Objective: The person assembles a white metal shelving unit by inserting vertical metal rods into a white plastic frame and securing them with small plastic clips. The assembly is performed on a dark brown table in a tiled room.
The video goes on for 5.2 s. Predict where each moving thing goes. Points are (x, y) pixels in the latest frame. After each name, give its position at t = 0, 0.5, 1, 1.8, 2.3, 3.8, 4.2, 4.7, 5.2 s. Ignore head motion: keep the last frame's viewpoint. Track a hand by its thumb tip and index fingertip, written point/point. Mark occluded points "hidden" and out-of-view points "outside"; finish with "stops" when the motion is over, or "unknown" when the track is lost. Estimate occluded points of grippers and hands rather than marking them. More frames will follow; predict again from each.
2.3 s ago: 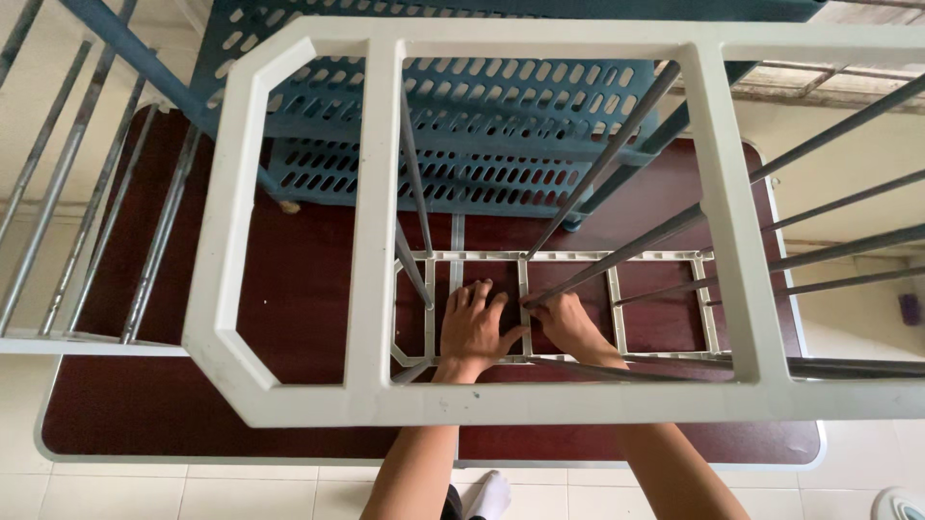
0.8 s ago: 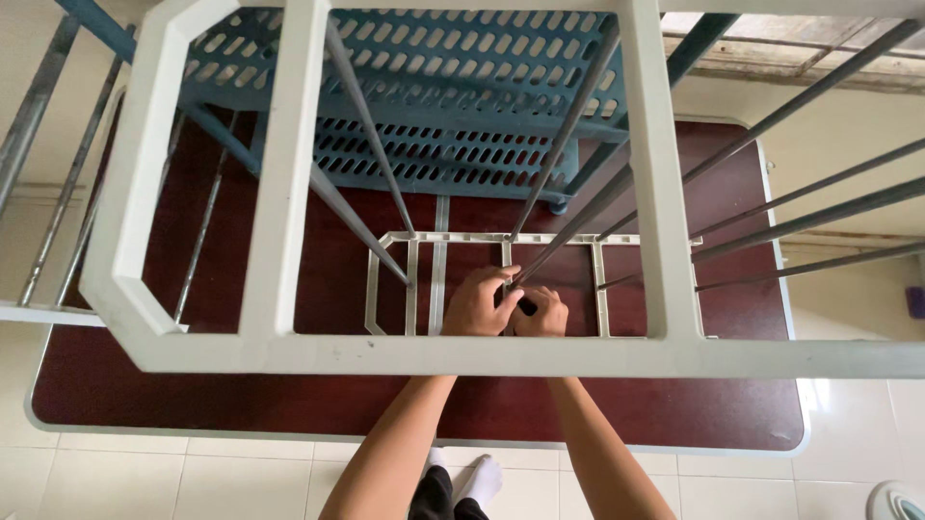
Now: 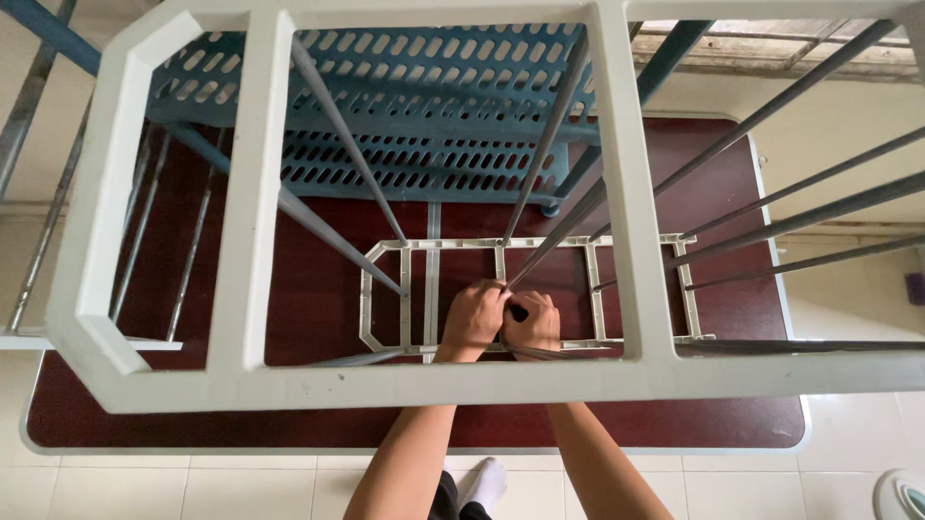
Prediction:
white plastic rack with grey metal rods: (546, 248) (548, 246) (557, 256) (563, 278) (563, 281) (559, 280) (547, 273) (555, 259) (556, 253)
left hand: (507, 291)/(504, 291) (504, 293)/(502, 292) (477, 284)/(478, 259) (478, 271)/(477, 239) (479, 270)/(477, 238) (480, 276)/(481, 238) (474, 274)/(478, 241) (503, 328)/(491, 279) (505, 327)/(491, 284)
right hand: (508, 308)/(510, 299) (506, 309)/(509, 295) (528, 272)/(527, 251) (509, 247)/(501, 238) (509, 250)/(502, 241) (510, 246)/(505, 233) (518, 313)/(503, 288) (514, 300)/(502, 292) (508, 298)/(502, 292)

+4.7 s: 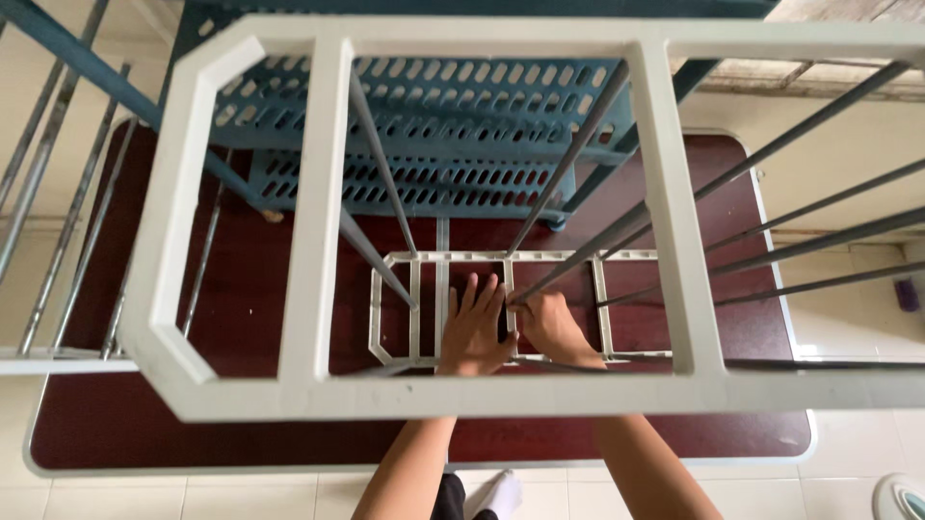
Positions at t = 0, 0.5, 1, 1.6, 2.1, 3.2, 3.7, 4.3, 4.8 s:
white plastic rack with grey metal rods: (564, 266) (564, 260) (559, 261) (533, 251) (520, 246) (517, 253) stops
left hand: (512, 335)/(498, 287) (514, 334)/(499, 291) (515, 335)/(499, 290) (484, 339)/(484, 328) (594, 373)/(595, 352) (600, 357)/(596, 351) (588, 342)/(590, 340) (575, 321)/(575, 291) (565, 319)/(561, 308)
right hand: (523, 307)/(510, 299) (517, 305)/(511, 299) (518, 305)/(509, 296) (575, 370)/(568, 355) (622, 363)/(623, 343) (621, 359)/(620, 341) (628, 356)/(618, 354) (625, 358)/(614, 355) (630, 348)/(615, 335)

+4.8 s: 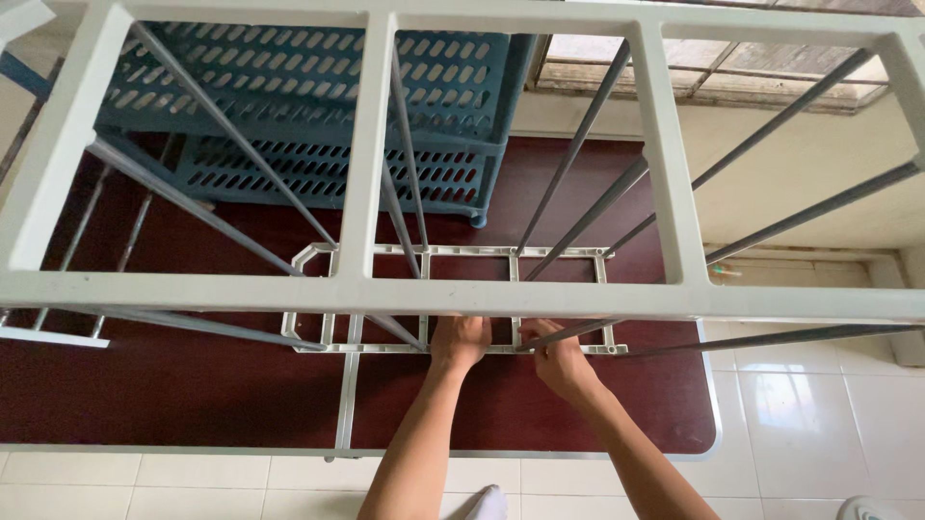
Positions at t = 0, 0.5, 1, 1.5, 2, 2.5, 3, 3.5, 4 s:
white plastic rack with grey metal rods: (431, 248) (429, 249) (433, 253) (432, 260) (428, 266) (430, 260) (429, 260) (423, 273) (413, 294)
left hand: (480, 312)/(479, 302) (484, 312)/(488, 293) (490, 308)/(486, 296) (493, 302)/(487, 290) (491, 303)/(486, 289) (491, 300)/(486, 291) (491, 304)/(485, 293) (490, 301)/(487, 290) (489, 300)/(486, 272)
right hand: (537, 341)/(522, 328) (518, 300)/(520, 280) (519, 299)/(518, 294) (517, 302)/(518, 293) (527, 309)/(522, 287) (524, 295)/(519, 293) (520, 297)/(519, 295) (533, 295)/(526, 283) (516, 262)/(517, 250)

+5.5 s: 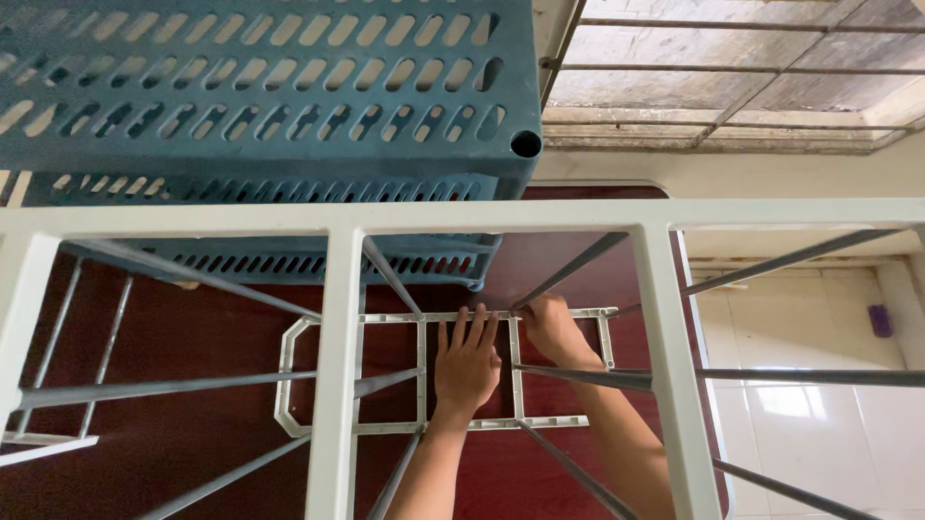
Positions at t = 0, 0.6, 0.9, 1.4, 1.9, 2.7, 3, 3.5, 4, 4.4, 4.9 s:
white plastic rack with grey metal rods: (405, 376) (409, 376) (410, 376) (406, 377) (406, 371) (436, 349) (438, 349) (436, 344) (428, 344) (411, 338) (415, 340)
left hand: (492, 349)/(493, 313) (491, 349)/(495, 312) (491, 349)/(495, 311) (493, 351)/(496, 314) (490, 355)/(494, 316) (501, 404)/(499, 391) (549, 464)/(551, 460) (607, 446)/(607, 428) (592, 427)/(597, 424) (585, 411)/(581, 407) (578, 390)/(575, 379)
right hand: (523, 308)/(515, 300) (529, 312)/(518, 307) (527, 316)/(517, 308) (524, 319)/(516, 312) (522, 317)/(513, 309) (575, 427)/(571, 415) (619, 450)/(615, 440) (642, 441)/(636, 420) (642, 427)/(631, 418) (628, 396)/(626, 376) (610, 374)/(606, 368)

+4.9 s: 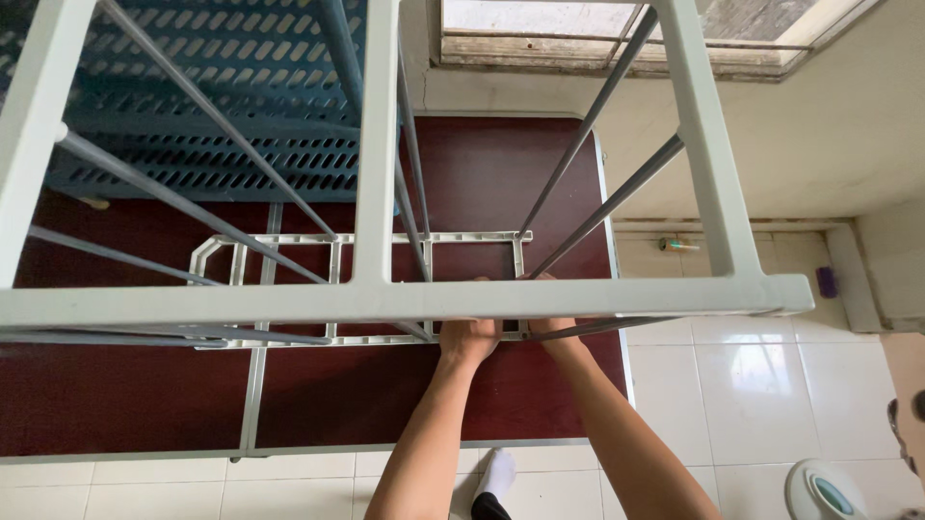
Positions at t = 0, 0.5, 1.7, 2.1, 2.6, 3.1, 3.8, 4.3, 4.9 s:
right hand: (519, 289)/(517, 284) (521, 286)/(519, 278) (525, 281)/(518, 274) (525, 280)/(519, 276) (527, 283)/(521, 275) (534, 286)/(523, 263) (527, 278)/(519, 274) stops

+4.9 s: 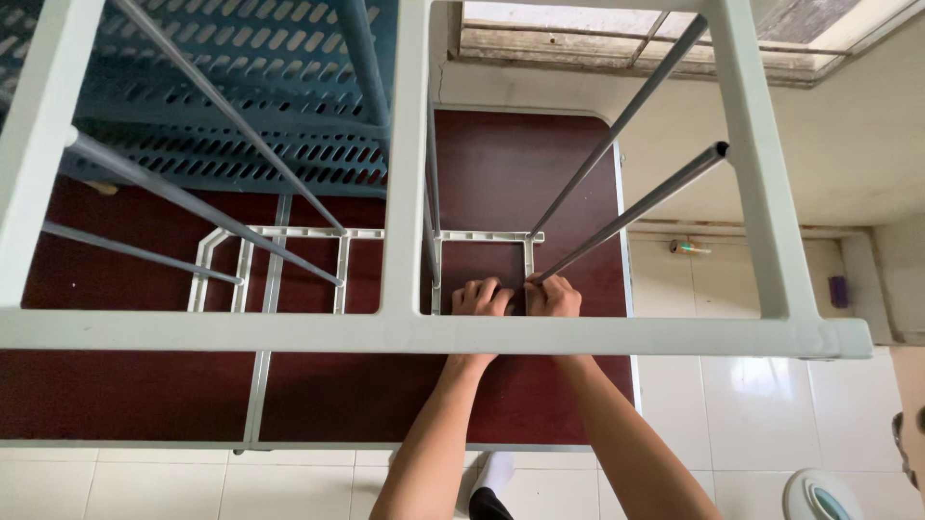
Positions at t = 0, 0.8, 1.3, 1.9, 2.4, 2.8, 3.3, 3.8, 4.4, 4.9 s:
white plastic rack with grey metal rods: (330, 241) (326, 233) (326, 236) (326, 237) (324, 237) (330, 239) (322, 229) (330, 233) (320, 238) (308, 237)
left hand: (506, 308)/(506, 292) (513, 308)/(510, 299) (519, 317)/(518, 307) (519, 315)/(516, 306) (519, 317)/(516, 305) (519, 318)/(516, 306) (540, 330)/(540, 318) (863, 339)/(823, 361) (909, 266)/(868, 273) (847, 228)/(821, 243)
right hand: (531, 285)/(529, 281) (544, 355)/(540, 331) (537, 335)/(529, 328) (533, 337)/(528, 328) (542, 335)/(533, 328) (542, 336)/(533, 331) (540, 336)/(534, 329) (541, 336)/(533, 321) (545, 352)/(546, 342) (546, 337)/(530, 327)

